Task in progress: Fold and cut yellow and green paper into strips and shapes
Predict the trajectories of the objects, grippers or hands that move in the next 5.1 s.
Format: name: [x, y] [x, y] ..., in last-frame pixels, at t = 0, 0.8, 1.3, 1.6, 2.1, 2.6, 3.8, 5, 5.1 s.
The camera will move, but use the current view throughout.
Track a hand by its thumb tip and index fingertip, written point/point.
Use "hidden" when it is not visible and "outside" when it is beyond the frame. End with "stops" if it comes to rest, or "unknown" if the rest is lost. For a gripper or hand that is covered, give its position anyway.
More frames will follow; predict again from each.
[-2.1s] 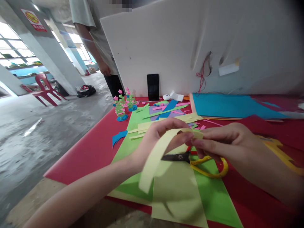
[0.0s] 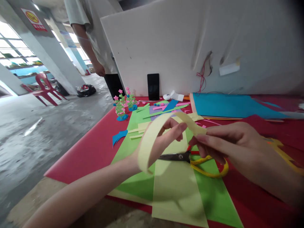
pale yellow paper strip: [166, 118] [190, 107] [195, 126] [197, 121] [193, 132] [188, 149] [192, 144] [228, 134] [237, 129]
left hand: [187, 122]/[180, 140] [196, 138]/[199, 134] [191, 134]/[189, 132] [188, 129]/[191, 132] [189, 131]/[190, 139] [186, 132]/[188, 145] [189, 137]/[190, 140] [191, 134]/[184, 138] [190, 135]/[185, 140]

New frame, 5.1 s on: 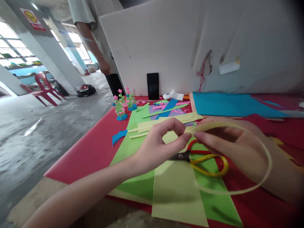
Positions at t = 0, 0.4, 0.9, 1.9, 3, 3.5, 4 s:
pale yellow paper strip: [237, 128] [230, 133] [233, 134] [222, 121] [185, 120] [168, 130] [175, 129]
left hand: [190, 134]/[185, 139] [190, 136]/[187, 144] [197, 143]/[195, 151] [190, 138]/[187, 143] [196, 137]/[195, 135] [189, 130]/[189, 132] [191, 132]/[190, 136]
right hand: [193, 137]/[188, 134] [197, 138]/[193, 137] [194, 138]/[194, 139] [196, 140]/[195, 130] [203, 124]/[200, 125] [196, 132]/[196, 133] [202, 139]/[201, 126]

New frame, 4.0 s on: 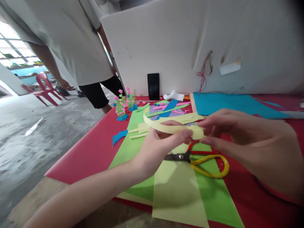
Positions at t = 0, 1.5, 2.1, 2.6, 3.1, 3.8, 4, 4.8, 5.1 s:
pale yellow paper strip: [176, 129] [174, 135] [183, 126] [185, 125] [186, 125] [189, 124] [187, 125] stops
left hand: [192, 132]/[192, 136] [199, 138]/[202, 145] [199, 140]/[202, 134] [197, 137]/[197, 127] [195, 136]/[196, 130] [197, 135]/[199, 133] [196, 135]/[196, 137] [197, 138]/[196, 138] [195, 138]/[196, 131]
right hand: [203, 140]/[202, 127] [208, 142]/[206, 146] [204, 137]/[204, 146] [204, 136]/[200, 146] [204, 137]/[204, 148] [205, 140]/[209, 154] [203, 139]/[208, 157] [206, 142]/[205, 158] [198, 140]/[205, 155]

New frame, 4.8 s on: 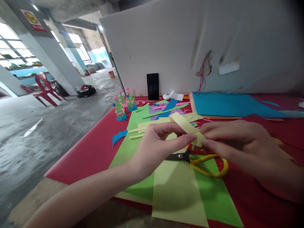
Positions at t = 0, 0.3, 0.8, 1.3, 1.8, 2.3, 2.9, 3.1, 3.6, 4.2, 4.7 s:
pale yellow paper strip: [187, 127] [185, 125] [179, 122] [188, 124] [191, 122] [193, 123] [195, 122] [194, 124] [194, 124] [197, 125] [193, 127]
left hand: [196, 137]/[195, 137] [193, 137]/[195, 131] [194, 139]/[200, 134] [194, 136]/[194, 145] [197, 137]/[194, 138] [192, 137]/[192, 130] [198, 137]/[197, 149] [197, 138]/[196, 148] [196, 137]/[197, 151] [196, 139]/[198, 156] [186, 128]/[192, 141]
right hand: [204, 142]/[203, 157] [197, 139]/[204, 154] [200, 137]/[195, 147] [198, 139]/[199, 147] [198, 134]/[198, 143] [201, 134]/[199, 145] [198, 129]/[199, 130] [197, 131]/[195, 130] [195, 134]/[195, 133] [203, 134]/[203, 136] [201, 140]/[202, 143]

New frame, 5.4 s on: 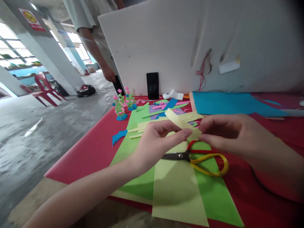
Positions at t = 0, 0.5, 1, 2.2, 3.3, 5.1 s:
pale yellow paper strip: [184, 125] [182, 124] [179, 124] [171, 126] [194, 124] [226, 154]
left hand: [191, 131]/[190, 138] [189, 129]/[189, 137] [193, 132]/[195, 132] [192, 131]/[197, 133] [190, 134]/[191, 134] [193, 135]/[199, 133]
right hand: [196, 139]/[198, 138] [195, 137]/[192, 137] [195, 137]/[195, 143] [196, 132]/[202, 143] [197, 133]/[199, 144] [196, 129]/[200, 148]

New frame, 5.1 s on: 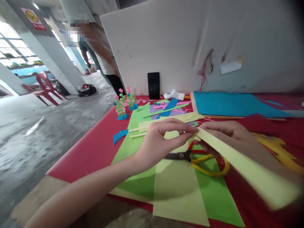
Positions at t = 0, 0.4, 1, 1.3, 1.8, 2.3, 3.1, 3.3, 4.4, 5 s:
pale yellow paper strip: [228, 154] [205, 134] [189, 122] [183, 120] [184, 121] [184, 122] [180, 123] [179, 122] [185, 119] [180, 118]
left hand: [195, 135]/[201, 133] [194, 136]/[200, 132] [195, 133]/[197, 133] [192, 130]/[193, 134] [193, 129]/[195, 132] [193, 129]/[192, 133] [192, 128]/[193, 133] [192, 128]/[193, 133] [191, 128]/[192, 134] [189, 130]/[190, 133]
right hand: [198, 129]/[201, 148] [200, 126]/[211, 148] [196, 134]/[205, 148] [195, 140]/[199, 139] [204, 136]/[202, 132] unknown

